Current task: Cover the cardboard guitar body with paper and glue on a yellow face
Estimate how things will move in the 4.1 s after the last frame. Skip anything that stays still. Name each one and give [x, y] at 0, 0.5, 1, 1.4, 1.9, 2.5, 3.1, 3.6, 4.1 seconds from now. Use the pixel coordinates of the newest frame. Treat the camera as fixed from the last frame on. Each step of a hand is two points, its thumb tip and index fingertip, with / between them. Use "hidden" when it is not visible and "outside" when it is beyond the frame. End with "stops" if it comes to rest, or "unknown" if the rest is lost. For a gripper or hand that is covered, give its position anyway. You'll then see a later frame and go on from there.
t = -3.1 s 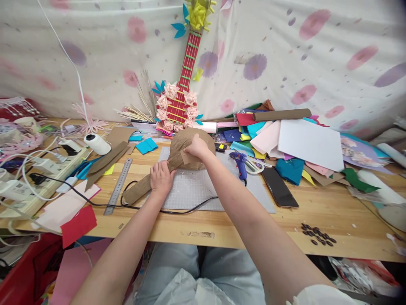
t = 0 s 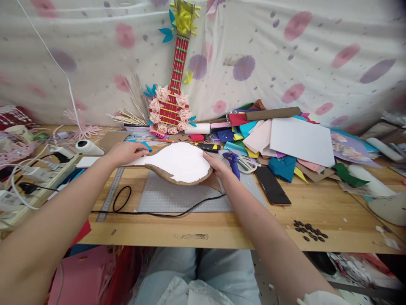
cardboard guitar body: [174, 163] [189, 159] [179, 165] [177, 191] [182, 185] [182, 186] [182, 183] stops
left hand: [146, 149]/[145, 150] [159, 152]/[156, 157] [160, 153]/[159, 152] [175, 160]/[174, 158] [193, 149]/[197, 149] [196, 161]/[194, 161] [182, 150]/[178, 156] [156, 160]/[155, 156] [160, 153]/[159, 159]
right hand: [203, 153]/[201, 155] [212, 160]/[215, 159] [207, 165]/[209, 167] [212, 170]/[219, 174] [191, 153]/[200, 153] [190, 160]/[197, 156] [200, 160]/[202, 162] [224, 177]/[227, 178] [224, 166]/[232, 161]

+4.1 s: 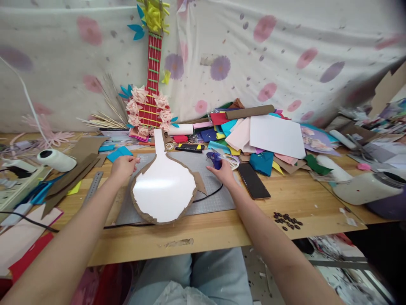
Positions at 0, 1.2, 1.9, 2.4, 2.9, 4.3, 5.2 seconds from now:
cardboard guitar body: [163, 186] [162, 187] [158, 159] [173, 163] [167, 161] [146, 166] [177, 158]
blue hot glue gun: [215, 159] [219, 160] [225, 160] [229, 160] hidden [213, 161] [213, 161]
left hand: [140, 159]/[139, 165] [160, 151]/[171, 152] [135, 160]/[134, 146] [152, 175]/[145, 165] [146, 176]/[139, 168] [123, 181]/[117, 172] [162, 175]/[153, 168]

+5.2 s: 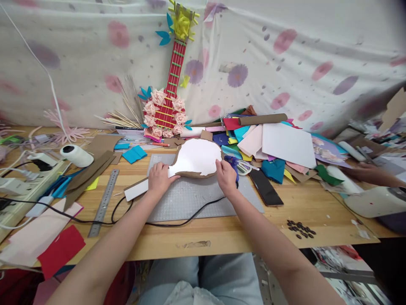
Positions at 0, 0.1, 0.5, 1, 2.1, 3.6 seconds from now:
cardboard guitar body: [193, 159] [192, 159] [193, 151] [193, 150] [191, 157] [191, 158]
blue hot glue gun: [232, 164] [232, 164] [233, 163] [235, 164] [242, 160] [214, 164]
left hand: [178, 176]/[168, 168] [180, 174]/[170, 167] [183, 166]/[172, 161] [180, 167]/[166, 154] [188, 167]/[190, 162] [191, 173]/[194, 172]
right hand: [218, 160]/[220, 171] [222, 167]/[229, 179] [228, 164]/[235, 164] [229, 165]/[228, 168] [236, 161]/[234, 164] [209, 169]/[218, 176]

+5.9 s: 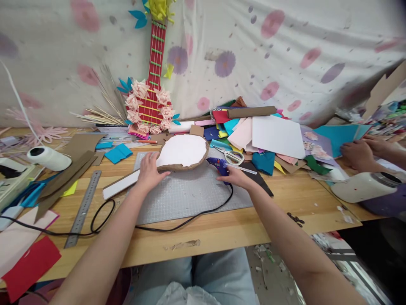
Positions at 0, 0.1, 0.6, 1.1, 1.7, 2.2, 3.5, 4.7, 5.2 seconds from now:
cardboard guitar body: [178, 154] [177, 153] [148, 140] [161, 152] [162, 154] [165, 155] [163, 156] [163, 154] [167, 153]
brown paper scrap: [197, 130] [197, 130] [197, 130] [196, 133] [203, 125] [188, 133] [175, 151] [182, 150] [183, 158]
left hand: [168, 172]/[159, 153] [160, 173]/[150, 154] [134, 163]/[118, 151] [138, 170]/[129, 155] [140, 171]/[130, 162] [149, 174]/[141, 161] [149, 176]/[141, 163] [155, 171]/[150, 160] [158, 156]/[157, 158]
right hand: [217, 178]/[219, 172] [225, 179]/[223, 168] [219, 148]/[220, 148] [203, 138]/[200, 129] [205, 128]/[205, 125] [191, 138]/[189, 131] [176, 155]/[180, 148] [183, 154]/[186, 145] [186, 157]/[186, 154]

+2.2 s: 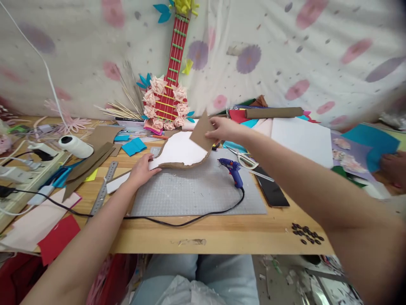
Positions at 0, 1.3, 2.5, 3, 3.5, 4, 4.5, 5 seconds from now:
brown paper scrap: [203, 131] [188, 149] [194, 149] [195, 157] [199, 170] [199, 175] [189, 184] [195, 190]
left hand: [160, 169]/[154, 156] [160, 170]/[154, 158] [167, 166]/[162, 156] [170, 152]/[169, 154] [175, 178]/[173, 173] [148, 163]/[146, 165] unknown
right hand: [205, 137]/[204, 130] [188, 152]/[192, 146] [195, 152]/[199, 144] [198, 156]/[198, 152] [200, 168]/[196, 163] [199, 173]/[196, 168] [194, 186]/[187, 180] [204, 170]/[201, 174]

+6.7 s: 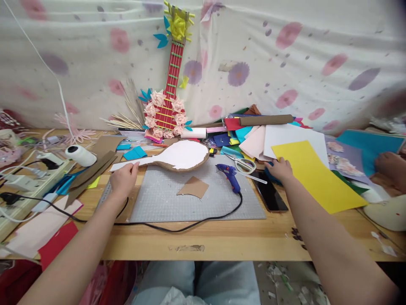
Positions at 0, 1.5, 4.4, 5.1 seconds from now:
cardboard guitar body: [178, 156] [178, 156] [180, 158] [204, 163]
blue hot glue gun: [229, 175] hidden [127, 145] [102, 155]
large yellow paper sheet: [315, 175] [194, 168] [147, 147] [147, 147]
right hand: [265, 162]/[271, 162] [175, 190]/[176, 178] [202, 154]/[204, 151] [212, 163]/[216, 150]

